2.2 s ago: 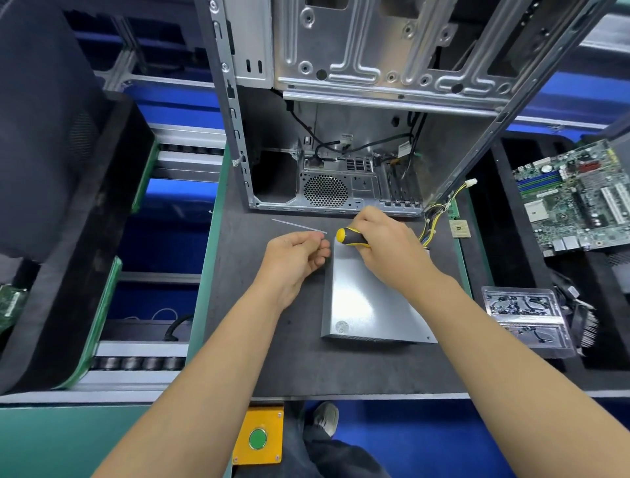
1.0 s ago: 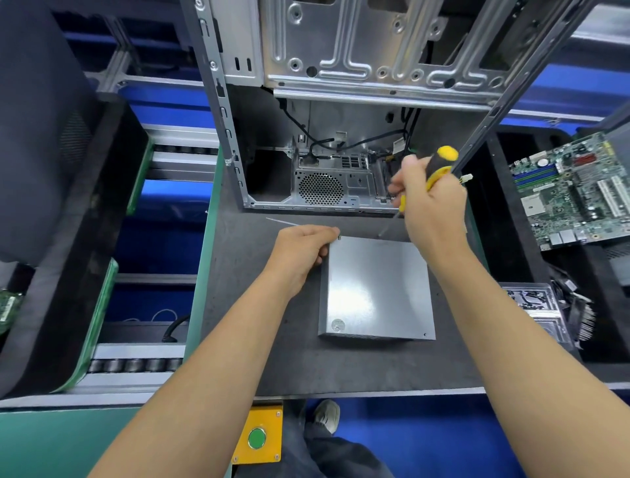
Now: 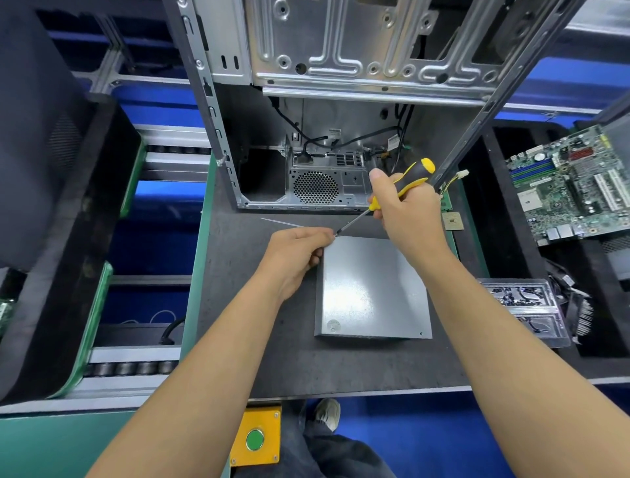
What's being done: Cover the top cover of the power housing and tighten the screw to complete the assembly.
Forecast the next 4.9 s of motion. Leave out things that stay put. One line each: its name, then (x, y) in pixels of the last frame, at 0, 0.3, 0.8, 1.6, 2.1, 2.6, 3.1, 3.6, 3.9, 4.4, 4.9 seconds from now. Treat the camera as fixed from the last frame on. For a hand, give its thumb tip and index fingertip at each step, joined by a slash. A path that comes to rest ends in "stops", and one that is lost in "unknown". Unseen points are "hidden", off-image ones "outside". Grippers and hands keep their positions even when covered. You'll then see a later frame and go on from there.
yellow and black screwdriver: (386, 195) (386, 197) (390, 196) (391, 190) (382, 194) (379, 196) (373, 196) (367, 192) (358, 189) (354, 208) (373, 199)
left hand: (333, 238)/(335, 235) (331, 237)/(336, 231) (333, 232)/(338, 228) (335, 232)/(338, 228) (342, 237)/(342, 234) (339, 243)/(331, 223) (339, 242)/(334, 226) stops
right hand: (378, 170)/(377, 208) (379, 172)/(377, 208) (383, 170)/(374, 208) (375, 159)/(376, 204) (358, 169)/(381, 212) (355, 171)/(378, 213) (346, 173)/(374, 209) (333, 178)/(379, 210) (324, 183)/(367, 209) (338, 179)/(351, 170) (364, 181)/(376, 184)

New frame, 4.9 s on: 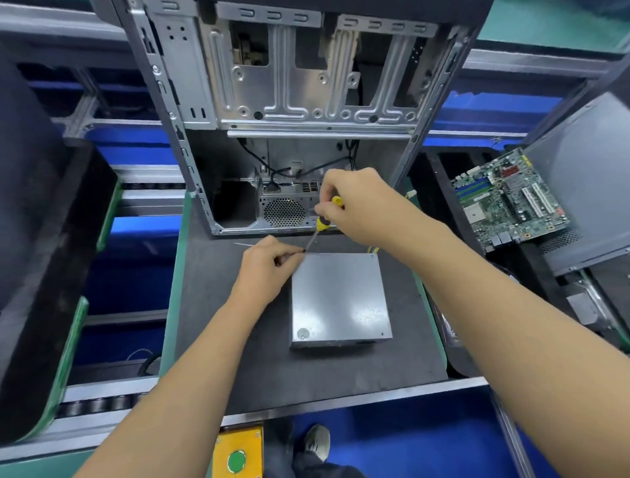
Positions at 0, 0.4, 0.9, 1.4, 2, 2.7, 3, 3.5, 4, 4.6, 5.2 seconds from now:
yellow and black screwdriver: (326, 218) (333, 222) (337, 226) (342, 226) (344, 225) (337, 220) (337, 221) (334, 221) (330, 212) (318, 215) (315, 217)
right hand: (316, 203)/(327, 205) (330, 202)/(339, 207) (333, 208)/(343, 215) (341, 206)/(348, 213) (346, 205)/(354, 212) (336, 200)/(347, 200) (336, 199)/(345, 197) (334, 202)/(342, 196) (322, 204)/(338, 188) (307, 209)/(319, 191) (301, 214)/(320, 195)

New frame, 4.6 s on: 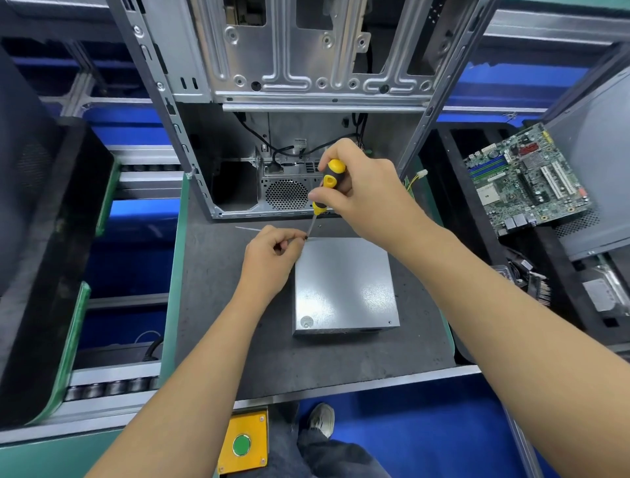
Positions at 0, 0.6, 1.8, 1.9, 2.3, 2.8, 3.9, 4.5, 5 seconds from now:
yellow and black screwdriver: (323, 197) (320, 199) (312, 210) (316, 207) (318, 209) (317, 205) (320, 210) (368, 222) (365, 225)
left hand: (299, 239)/(308, 235) (295, 240)/(306, 232) (265, 239)/(274, 253) (261, 242)/(274, 248) (274, 244)/(272, 236) (278, 243)/(279, 238) (282, 238)/(286, 235) (301, 240)/(300, 230) (301, 238)/(299, 228)
right hand: (310, 191)/(324, 171) (304, 196)/(325, 175) (303, 200)/(313, 186) (307, 195)/(319, 190) (301, 194)/(320, 183) (297, 182)/(319, 181) (303, 202)/(320, 190) (381, 199)/(393, 216) (378, 201)/(386, 217)

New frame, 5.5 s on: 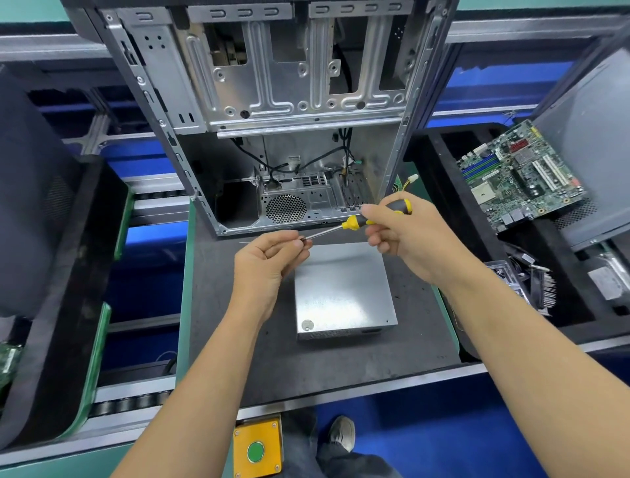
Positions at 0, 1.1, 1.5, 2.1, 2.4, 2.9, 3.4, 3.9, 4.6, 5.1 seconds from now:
yellow and black screwdriver: (355, 222) (445, 269) (440, 283) (433, 289) (425, 291) (421, 299) (417, 307) (416, 298) (416, 309) (414, 298)
small dark screw: (303, 239) (393, 300) (394, 319) (395, 323) (394, 318) (395, 318) (392, 321) (391, 321) (392, 329) (392, 327)
left hand: (300, 244)/(298, 235) (385, 341)/(380, 290) (381, 327)/(378, 301) (384, 329)/(379, 303) (392, 318)/(386, 317) (394, 316)/(387, 316) (389, 324)/(387, 316) (391, 323)/(385, 315) (391, 330)/(385, 308) (371, 302)/(368, 289)
right hand: (363, 204)/(374, 212) (454, 244)/(457, 263) (445, 259)/(453, 280) (433, 268)/(448, 282) (410, 283)/(432, 285) (414, 297)/(414, 283) (396, 288)/(411, 279) (405, 282)/(417, 281) (395, 293)/(426, 285) (404, 280)/(411, 276)

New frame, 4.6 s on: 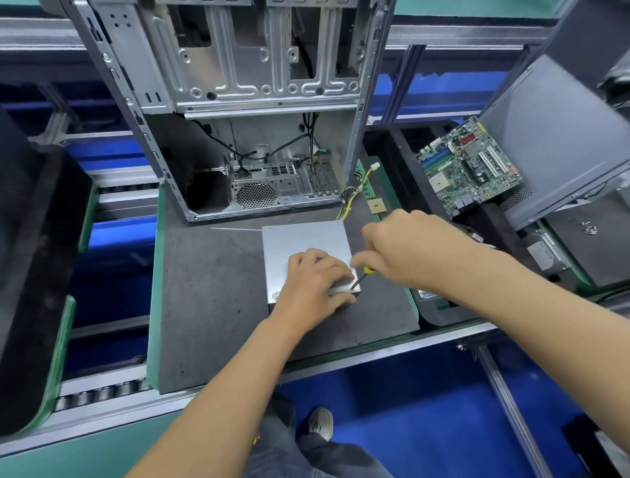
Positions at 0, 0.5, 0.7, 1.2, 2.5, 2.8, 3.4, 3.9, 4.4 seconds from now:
yellow and black screwdriver: (371, 268) (370, 261) (367, 258) (375, 251) (366, 251) (371, 256) (367, 255) (372, 253) (384, 208)
left hand: (355, 298)/(349, 279) (335, 271)/(332, 261) (267, 246)/(282, 241) (251, 257)/(264, 254) (239, 247)/(253, 242) (240, 240)/(253, 237) (239, 229)/(256, 226) (245, 225)/(263, 222) (270, 220)/(280, 218)
right hand: (353, 255)/(379, 247) (360, 243)/(367, 241) (366, 252)/(362, 248) (359, 255)/(372, 245) (351, 251)/(360, 243) (352, 248)/(367, 244) (353, 236)/(381, 237) (366, 249)/(366, 242) (379, 191)/(399, 197)

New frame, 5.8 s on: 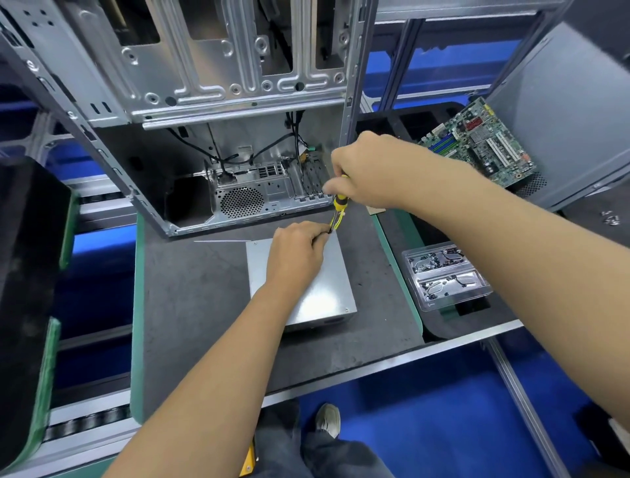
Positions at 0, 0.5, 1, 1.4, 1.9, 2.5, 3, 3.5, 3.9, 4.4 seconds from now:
yellow and black screwdriver: (341, 200) (337, 200) (343, 203) (344, 199) (378, 197) (398, 216) (388, 223) (404, 207) (392, 205) (435, 261)
left hand: (323, 234)/(329, 231) (310, 231)/(321, 222) (309, 234)/(323, 225) (311, 234)/(325, 225) (313, 233)/(327, 227) (249, 222)/(256, 222) (273, 222)/(275, 217) (325, 199)/(322, 211) (364, 218)/(361, 240) (319, 215)/(330, 226)
right hand: (325, 183)/(348, 175) (338, 183)/(334, 187) (330, 194)/(345, 183) (345, 197)/(342, 185) (382, 179)/(389, 183) (395, 229)/(398, 233) (385, 236)/(389, 242) (369, 236)/(374, 238) (364, 226)/(382, 232) (439, 284)/(449, 287)

